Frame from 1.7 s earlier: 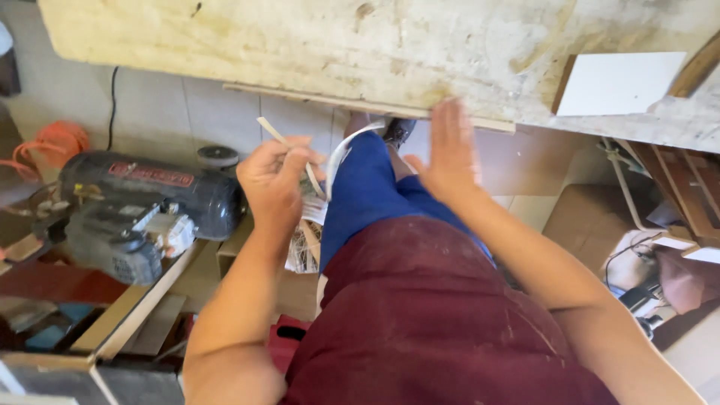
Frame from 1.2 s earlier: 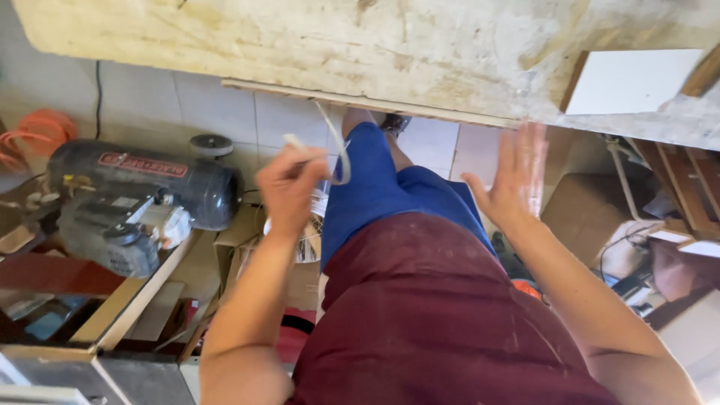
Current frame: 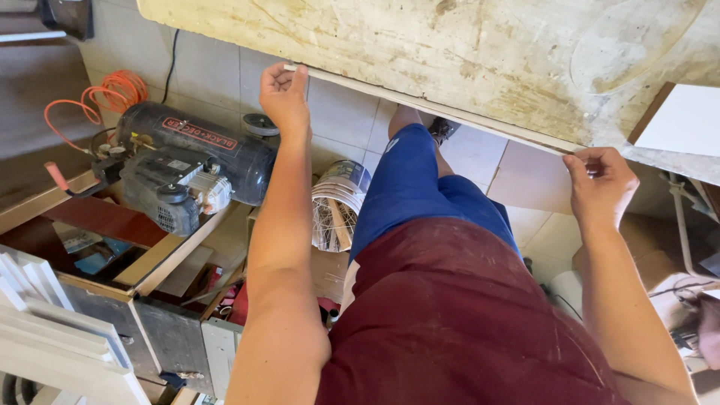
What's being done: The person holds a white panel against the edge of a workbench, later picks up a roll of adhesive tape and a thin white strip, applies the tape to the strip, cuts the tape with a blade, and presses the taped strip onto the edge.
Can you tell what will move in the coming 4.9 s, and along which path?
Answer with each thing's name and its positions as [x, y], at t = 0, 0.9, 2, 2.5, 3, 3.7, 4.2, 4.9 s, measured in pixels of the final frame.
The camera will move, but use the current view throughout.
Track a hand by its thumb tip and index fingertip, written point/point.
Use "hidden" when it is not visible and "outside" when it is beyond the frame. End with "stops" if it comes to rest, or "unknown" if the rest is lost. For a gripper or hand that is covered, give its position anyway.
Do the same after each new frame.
left hand: [301, 66]/[287, 66] [287, 71]/[279, 65] [287, 69]/[279, 70] [290, 71]/[282, 70] [289, 70]/[281, 71] [291, 72]/[280, 71] [300, 77]/[285, 73] [303, 78]/[288, 74]

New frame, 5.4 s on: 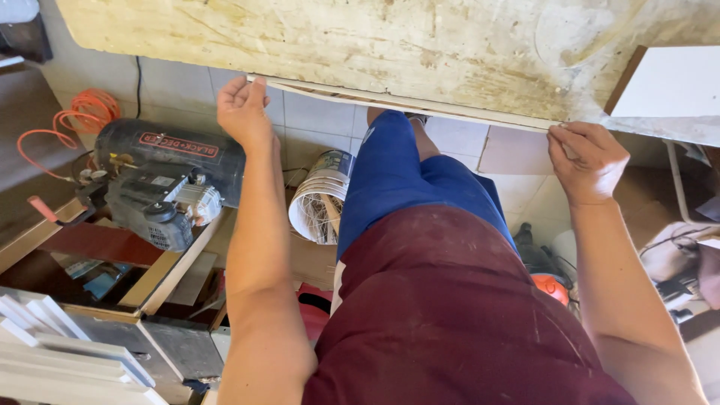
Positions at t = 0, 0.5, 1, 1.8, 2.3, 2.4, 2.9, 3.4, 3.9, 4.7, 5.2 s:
thin white edging strip: [399, 108] [398, 101] [403, 103] [397, 99] [397, 101] [402, 101] [406, 100] [404, 101] [437, 188] [386, 107] [372, 135]
left hand: [258, 79]/[244, 80] [254, 78]/[243, 79] [261, 79]/[249, 80] [253, 77]/[242, 79] [254, 77]/[242, 78] [258, 79]/[244, 78] [259, 77]/[247, 77] [250, 79]/[247, 82] [430, 197]/[431, 171] [261, 86]/[256, 89] [311, 107]/[303, 106]
right hand: [553, 129]/[553, 131] [553, 130]/[555, 132] [560, 133]/[558, 136] [567, 130]/[565, 132] [559, 131]/[565, 134] [558, 130]/[566, 129] [563, 126]/[563, 130] [568, 128]/[561, 135] [492, 190]/[489, 195] [524, 133]/[527, 132] [443, 176]/[439, 169]

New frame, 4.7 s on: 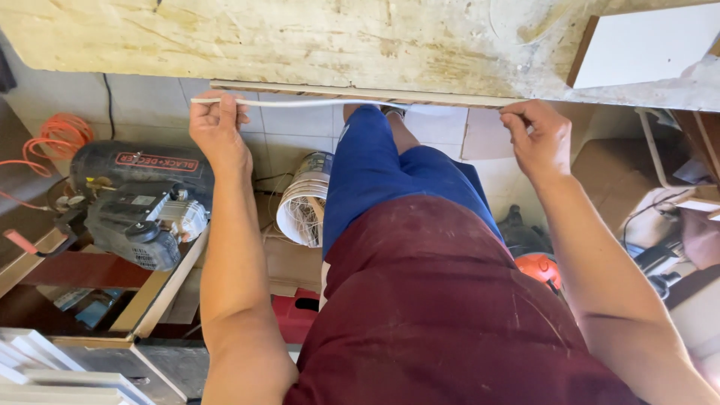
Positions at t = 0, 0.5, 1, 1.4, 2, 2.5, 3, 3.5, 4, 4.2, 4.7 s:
thin white edging strip: [354, 102] [342, 131] [354, 103] [353, 98] [354, 95] [355, 95] [364, 99] [373, 96] stops
left hand: [226, 94]/[222, 97] [277, 109]/[268, 109] [221, 92]/[211, 94] [216, 85]/[206, 87] [211, 83]/[197, 86] [220, 86]/[207, 87] [229, 91]/[213, 86] [231, 93]/[214, 87] [233, 94]/[217, 89] [231, 94]/[221, 87] [226, 90]/[223, 89]
right hand: [493, 115]/[495, 114] [418, 166]/[413, 159] [499, 111]/[502, 116] [503, 104]/[505, 110] [507, 108]/[512, 107] [514, 107]/[517, 107] [519, 108]/[518, 110] stops

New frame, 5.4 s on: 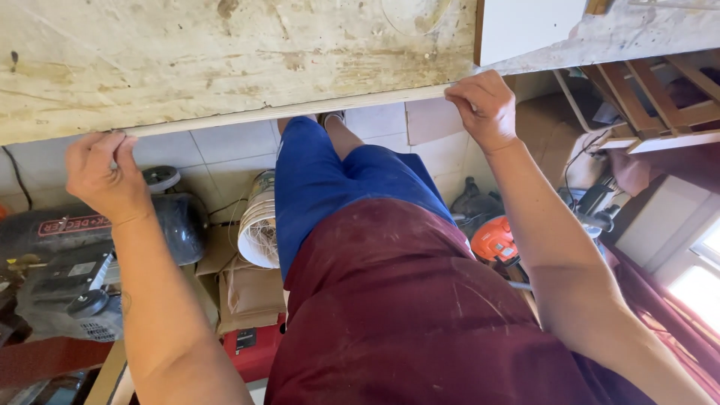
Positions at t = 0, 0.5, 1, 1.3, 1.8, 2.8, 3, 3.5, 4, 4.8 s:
left hand: [123, 130]/[125, 134] [123, 131]/[124, 136] [127, 131]/[121, 135] [122, 132]/[122, 134] [122, 131]/[122, 133] [117, 137]/[115, 135] [143, 147]/[128, 136] [217, 147]/[219, 123] [167, 161]/[165, 131] [167, 156]/[156, 129]
right hand: [448, 88]/[449, 94] [446, 91]/[448, 93] [316, 124]/[312, 114] [306, 108]/[303, 112] [300, 107]/[298, 111] stops

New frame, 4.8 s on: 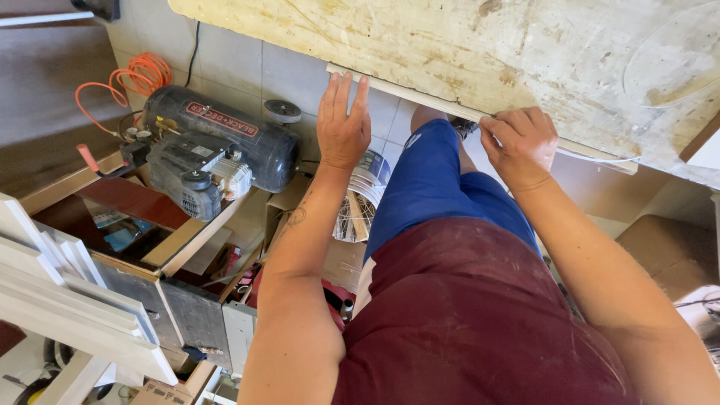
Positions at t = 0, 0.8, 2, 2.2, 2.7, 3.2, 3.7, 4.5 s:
thin white edging strip: [472, 115] [470, 115] [470, 114] [469, 111] [466, 110] [473, 113] [474, 112] [506, 135]
left hand: [355, 104]/[365, 80] [363, 103]/[363, 79] [357, 105]/[366, 79] [358, 103]/[366, 79] [373, 111]/[370, 79] [364, 106]/[368, 82] [364, 105]/[366, 81] [368, 85]/[371, 90]
right hand: [488, 115]/[485, 125] [489, 114]/[484, 125] [524, 126]/[517, 136] [546, 134]/[537, 143] [588, 153]/[586, 157] [614, 160]/[618, 167] [611, 162]/[625, 168] [636, 175]/[642, 179]

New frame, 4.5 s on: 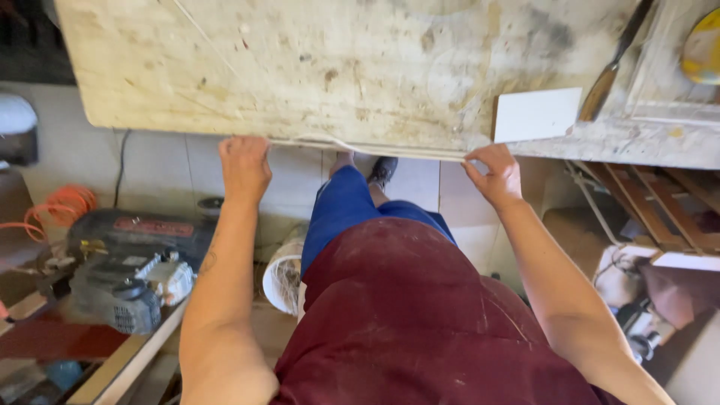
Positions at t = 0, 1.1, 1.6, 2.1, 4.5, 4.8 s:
thin white edging strip: [362, 150] outside outside outside outside hidden
left hand: [263, 146]/[266, 150] [396, 88]/[402, 45] [346, 69]/[315, 24] [456, 207]/[470, 166] [296, 158]/[305, 129] [306, 162]/[307, 128]
right hand: [464, 159]/[466, 159] [430, 134]/[445, 54] [523, 98]/[409, 48] [490, 98]/[402, 83] unknown

